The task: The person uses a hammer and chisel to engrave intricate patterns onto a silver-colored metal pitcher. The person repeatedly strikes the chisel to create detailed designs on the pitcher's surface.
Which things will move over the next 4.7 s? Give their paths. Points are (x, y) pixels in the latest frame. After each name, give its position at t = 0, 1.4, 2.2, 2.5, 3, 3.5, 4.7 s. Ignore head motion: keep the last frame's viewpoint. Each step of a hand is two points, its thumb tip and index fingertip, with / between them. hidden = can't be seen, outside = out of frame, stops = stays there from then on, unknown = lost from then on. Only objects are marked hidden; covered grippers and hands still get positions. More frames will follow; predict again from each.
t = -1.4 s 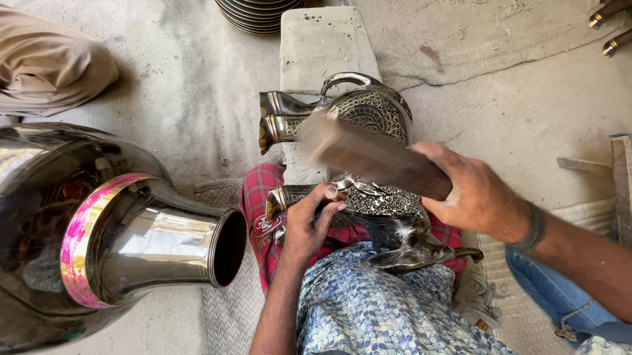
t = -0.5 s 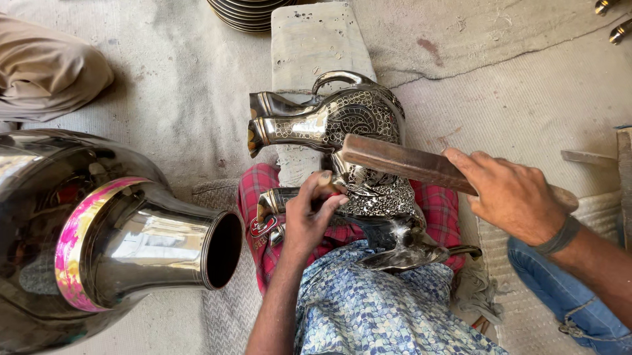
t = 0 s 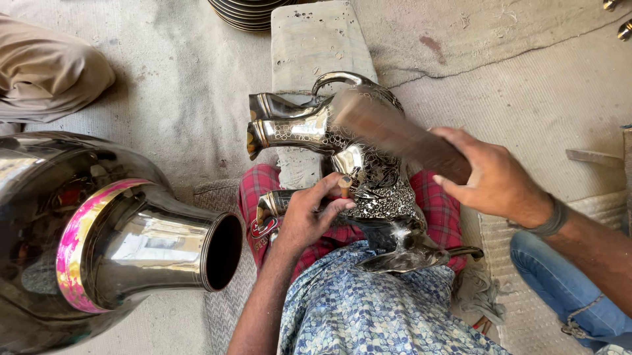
wooden mallet bar: (415, 144) (417, 156) (456, 146) (451, 137) (427, 189) (401, 140) (456, 163)
small engraving chisel: (344, 188) (344, 187) (332, 184) (330, 183) (309, 197) stops
left hand: (350, 204)/(343, 173) (348, 203)/(344, 174) (339, 199)/(332, 172) (338, 201)/(329, 169) (324, 206)/(307, 186) (326, 208)/(313, 189) (326, 203)/(316, 189)
right hand: (434, 183)/(432, 134) (456, 184)/(448, 142) (464, 196)/(470, 146) (458, 187)/(468, 136) (444, 216)/(439, 169) (434, 179)/(427, 127) (451, 163)/(421, 137)

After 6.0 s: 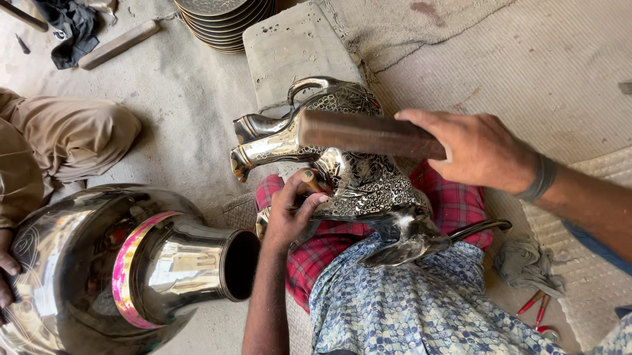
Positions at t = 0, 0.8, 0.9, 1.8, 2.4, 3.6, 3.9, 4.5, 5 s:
wooden mallet bar: (395, 138) (410, 87) (438, 143) (440, 147) (422, 91) (423, 158) (432, 161) (405, 126) (400, 154)
left hand: (325, 197)/(311, 166) (324, 196)/(315, 170) (328, 199)/(321, 175) (329, 199)/(323, 170) (327, 196)/(320, 169) (317, 196)/(300, 169) (327, 203)/(319, 177) stops
right hand: (428, 155)/(404, 120) (416, 156)/(411, 112) (446, 152)/(405, 121) (444, 150)/(418, 123) (426, 154)/(423, 122) (450, 174)/(433, 133) (446, 170)/(433, 136) (426, 174)/(413, 132) (435, 166)/(416, 133)

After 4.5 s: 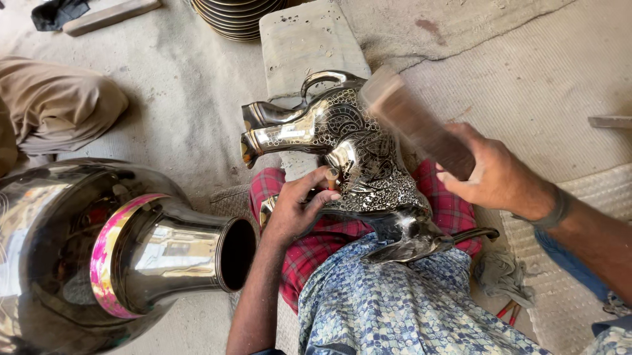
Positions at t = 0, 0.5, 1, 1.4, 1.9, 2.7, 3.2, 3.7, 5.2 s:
wooden mallet bar: (427, 130) (417, 157) (418, 157) (450, 114) (433, 172) (373, 154) (445, 164) (415, 169) (431, 192)
small engraving chisel: (332, 180) (333, 180) (332, 178) (329, 177) (308, 185) (310, 197) (311, 200) (309, 202) hidden
left hand: (338, 197)/(333, 170) (336, 197)/(334, 168) (336, 197)/(332, 167) (334, 195)/(329, 164) (321, 194)/(302, 171) (324, 203)/(305, 187) (324, 203)/(310, 190) (322, 203)/(307, 190) (326, 212)/(323, 205)
right hand: (440, 179)/(435, 137) (449, 173)/(437, 138) (451, 179)/(445, 137) (449, 167)/(454, 135) (456, 193)/(444, 152) (424, 177)/(383, 119) (427, 159)/(396, 130) (438, 166)/(404, 139) (448, 185)/(422, 160)

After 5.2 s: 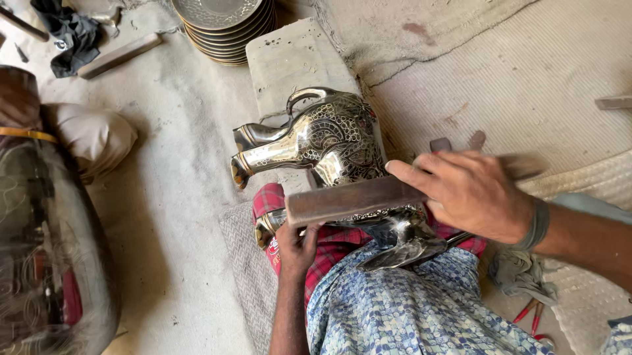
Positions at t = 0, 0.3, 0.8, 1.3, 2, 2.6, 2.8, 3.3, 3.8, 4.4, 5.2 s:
wooden mallet bar: (410, 190) (427, 189) (428, 173) (408, 125) (403, 175) (386, 151) (384, 168) (427, 187) (424, 181) (421, 173) (384, 162)
small engraving chisel: hidden hidden (288, 208) (307, 201) (309, 202) (309, 202) (309, 203) (274, 221) (242, 239) (276, 232) (292, 209)
left hand: (319, 219)/(315, 213) (318, 218)/(311, 206) (300, 210)/(280, 199) (319, 210)/(305, 191) (316, 212)/(307, 196) (318, 211)/(310, 198) (318, 211)/(310, 199) (316, 211)/(310, 191) (266, 243)/(241, 229) (294, 238)/(270, 226) (308, 211)/(287, 197)
right hand: (428, 181)/(394, 160) (437, 184)/(399, 161) (440, 189)/(426, 149) (411, 176)/(412, 149) (427, 166)/(407, 151) (415, 184)/(407, 145) (413, 185)/(399, 151) (439, 180)/(410, 157) (437, 196)/(430, 157) (437, 202)/(443, 160) (408, 162)/(361, 137)

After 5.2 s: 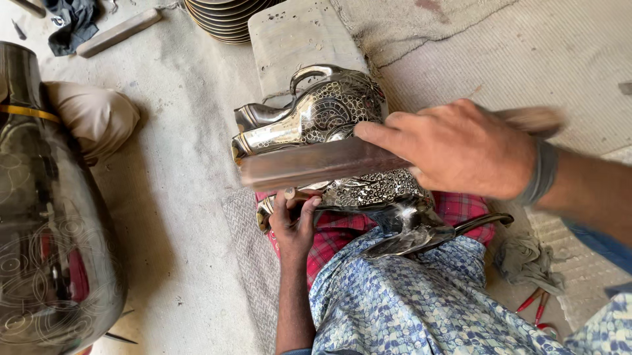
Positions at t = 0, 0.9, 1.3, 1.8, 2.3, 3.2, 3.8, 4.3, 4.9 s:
wooden mallet bar: (395, 151) (421, 173) (372, 159) (395, 182) (431, 180) (387, 165) (374, 165) (404, 179) (379, 176)
left hand: (314, 199)/(293, 184) (313, 204)/(304, 197) (320, 206)/(302, 191) (315, 208)/(307, 200) (312, 206)/(306, 199) (315, 201)/(305, 191) (313, 202)/(303, 196) (312, 205)/(307, 201) (311, 202)/(293, 186)
right hand: (421, 152)/(373, 124) (416, 166)/(391, 145) (413, 183)/(387, 130) (421, 186)/(391, 147) (436, 176)/(403, 154) (410, 176)/(386, 148) (414, 191)/(397, 147) (434, 168)/(410, 155) (415, 186)/(390, 152)

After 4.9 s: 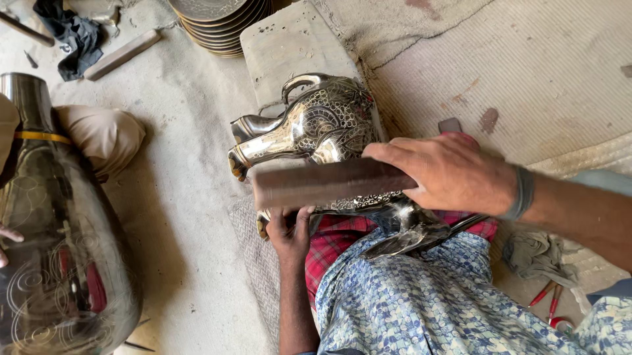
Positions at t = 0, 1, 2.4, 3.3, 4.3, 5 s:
wooden mallet bar: (365, 178) (403, 155) (357, 142) (438, 143) (410, 172) (418, 182)
small engraving chisel: hidden (296, 197) (297, 203) (289, 208) hidden hidden
left hand: (308, 208)/(289, 194) (309, 203)/(291, 185) (308, 208)/(291, 194) (304, 211)/(284, 198) (301, 214)/(295, 207) (301, 214)/(298, 206)
right hand: (403, 186)/(373, 155) (419, 163)/(383, 126) (401, 171)/(376, 122) (425, 138)/(395, 123) (403, 165)/(366, 150) (421, 171)/(385, 155)

